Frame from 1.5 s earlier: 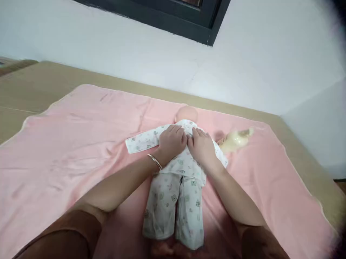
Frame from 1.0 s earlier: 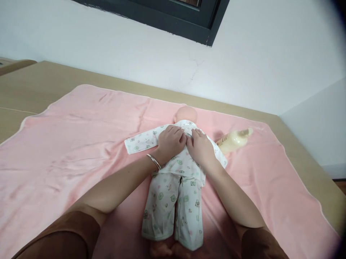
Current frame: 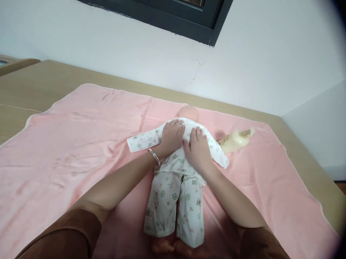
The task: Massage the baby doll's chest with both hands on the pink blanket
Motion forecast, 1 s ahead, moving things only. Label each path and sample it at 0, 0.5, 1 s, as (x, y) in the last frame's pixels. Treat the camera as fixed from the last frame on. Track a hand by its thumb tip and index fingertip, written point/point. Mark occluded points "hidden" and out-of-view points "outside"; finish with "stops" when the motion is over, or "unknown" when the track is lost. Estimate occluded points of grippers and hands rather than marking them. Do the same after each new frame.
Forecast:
left hand: (183, 127)/(185, 125) (176, 121)/(182, 124) (177, 122)/(183, 127)
right hand: (185, 140)/(192, 129) (184, 139)/(190, 127) (187, 134)/(190, 123)

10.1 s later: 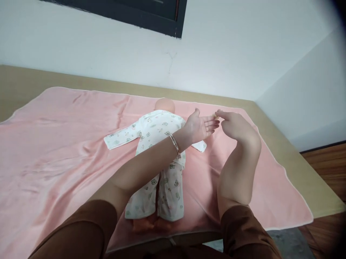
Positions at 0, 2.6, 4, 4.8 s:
left hand: (198, 107)/(217, 115) (155, 111)/(158, 109) (168, 132)/(173, 123) (153, 120)/(157, 115)
right hand: (224, 123)/(213, 115) (157, 128)/(149, 115) (161, 127)/(158, 117) (161, 125)/(161, 117)

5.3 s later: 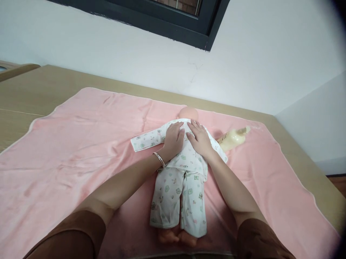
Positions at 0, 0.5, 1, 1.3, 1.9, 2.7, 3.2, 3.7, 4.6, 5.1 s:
left hand: (182, 129)/(184, 123) (185, 134)/(185, 121) (185, 132)/(183, 124) (186, 133)/(185, 124) (187, 134)/(186, 126) (185, 133)/(187, 128) (183, 133)/(184, 126) (184, 134)/(186, 132) (183, 133)/(185, 125) (183, 133)/(185, 125)
right hand: (188, 134)/(187, 125) (184, 137)/(179, 129) (194, 132)/(196, 129) (193, 132)/(195, 125) (191, 134)/(194, 127) (190, 134)/(193, 127) (192, 132)/(194, 128) (191, 137)/(193, 136) (191, 133)/(195, 125) unknown

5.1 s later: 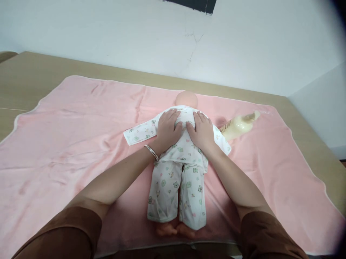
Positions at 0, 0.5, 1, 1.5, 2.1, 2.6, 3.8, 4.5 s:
left hand: (180, 123)/(182, 113) (181, 124)/(183, 121) (181, 123)/(184, 119) (182, 124)/(185, 121) (179, 123)/(180, 114) (179, 123)/(182, 115) (179, 123)/(181, 112) (179, 123)/(177, 108)

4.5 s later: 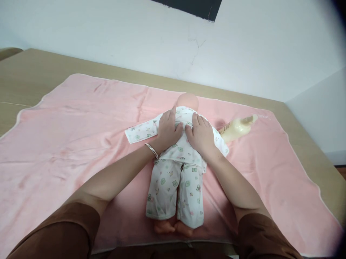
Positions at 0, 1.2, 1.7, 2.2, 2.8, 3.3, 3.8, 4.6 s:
left hand: (180, 123)/(179, 109) (183, 124)/(183, 115) (182, 124)/(184, 120) (181, 120)/(183, 111) (179, 121)/(181, 107) (179, 123)/(180, 106) (201, 125)/(203, 103) (231, 109)/(249, 121)
right hand: (188, 126)/(194, 113) (187, 126)/(189, 114) (186, 131)/(188, 120) (191, 123)/(194, 110) (184, 126)/(185, 113) (181, 131)/(177, 117) (182, 127)/(177, 114) (247, 103)/(240, 100)

